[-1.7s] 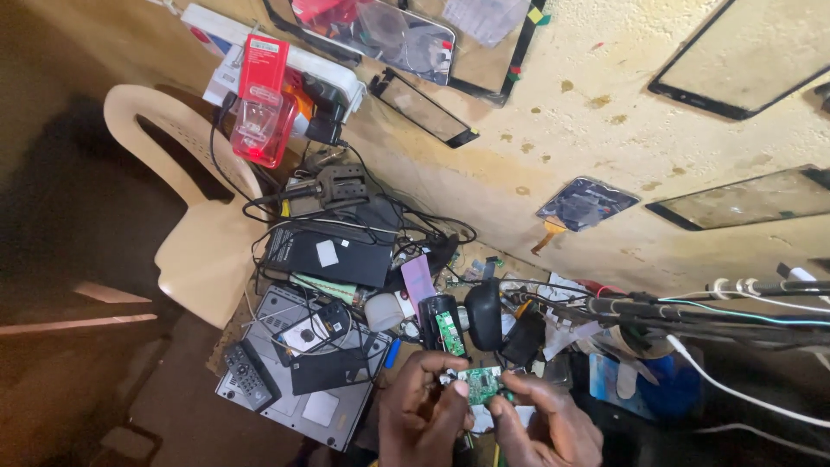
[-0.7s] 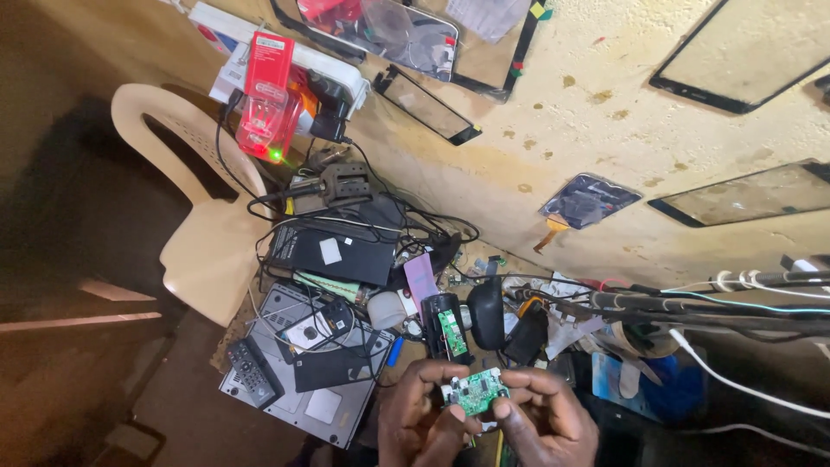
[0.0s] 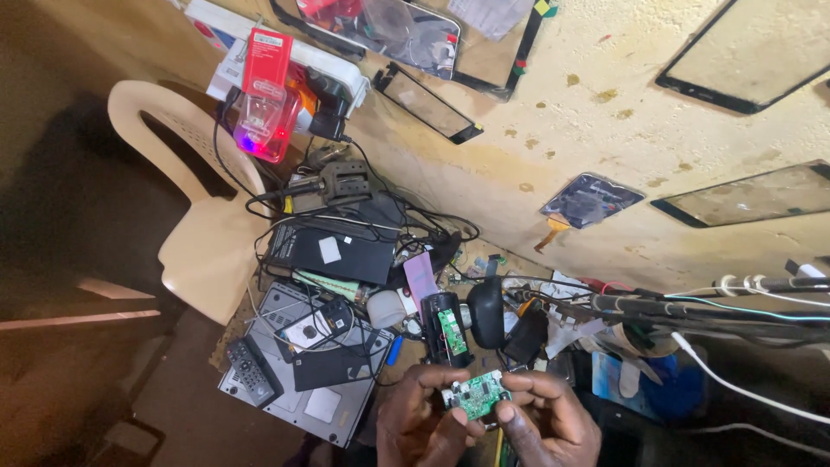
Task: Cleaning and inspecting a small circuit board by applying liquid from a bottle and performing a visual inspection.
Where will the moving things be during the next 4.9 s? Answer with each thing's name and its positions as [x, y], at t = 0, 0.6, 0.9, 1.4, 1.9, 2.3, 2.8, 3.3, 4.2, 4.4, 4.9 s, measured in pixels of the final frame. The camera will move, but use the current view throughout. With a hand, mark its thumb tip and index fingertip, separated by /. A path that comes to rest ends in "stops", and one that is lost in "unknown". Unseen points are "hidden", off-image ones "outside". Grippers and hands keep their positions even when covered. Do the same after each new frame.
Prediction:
small green circuit board: [477, 394] [482, 398] [485, 401] [486, 402] [488, 404] [487, 391] [493, 362] [532, 326] [534, 319] [535, 323] [528, 329]
left hand: [458, 397]/[462, 371] [464, 406]/[466, 380] [467, 406]/[470, 385] [469, 409]/[474, 387] [470, 411]/[472, 385] [467, 394]/[474, 376] [478, 363]/[481, 350] [516, 349]/[519, 303] [449, 326]/[502, 305] [484, 366]/[502, 309] [462, 347]/[493, 315]
right hand: [498, 401]/[507, 378] [505, 402]/[511, 379] [507, 405]/[513, 381] [510, 410]/[513, 386] [512, 411]/[517, 386] [506, 401]/[517, 380] [516, 369]/[531, 350] [572, 317]/[575, 290] [579, 307]/[572, 282] [578, 311]/[569, 285] [569, 310]/[559, 286]

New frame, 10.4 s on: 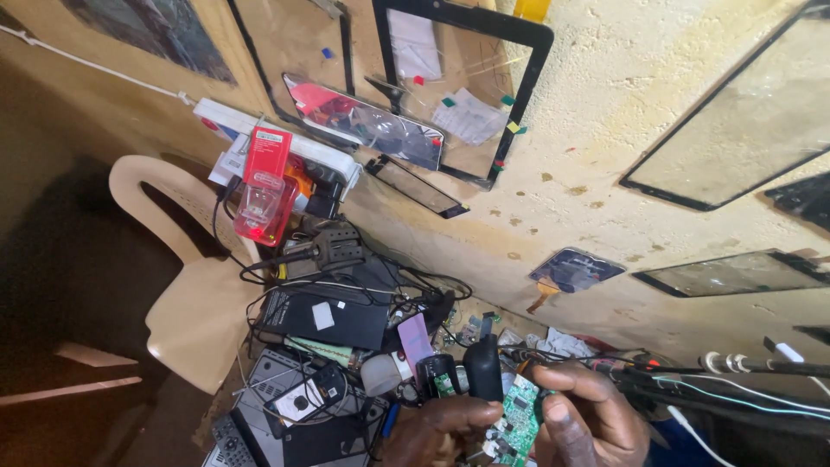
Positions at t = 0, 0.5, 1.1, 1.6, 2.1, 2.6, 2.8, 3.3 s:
left hand: [450, 462]/[481, 404] [450, 459]/[481, 406] [463, 463]/[481, 406] [454, 466]/[478, 410] outside/[480, 409] outside/[481, 411] stops

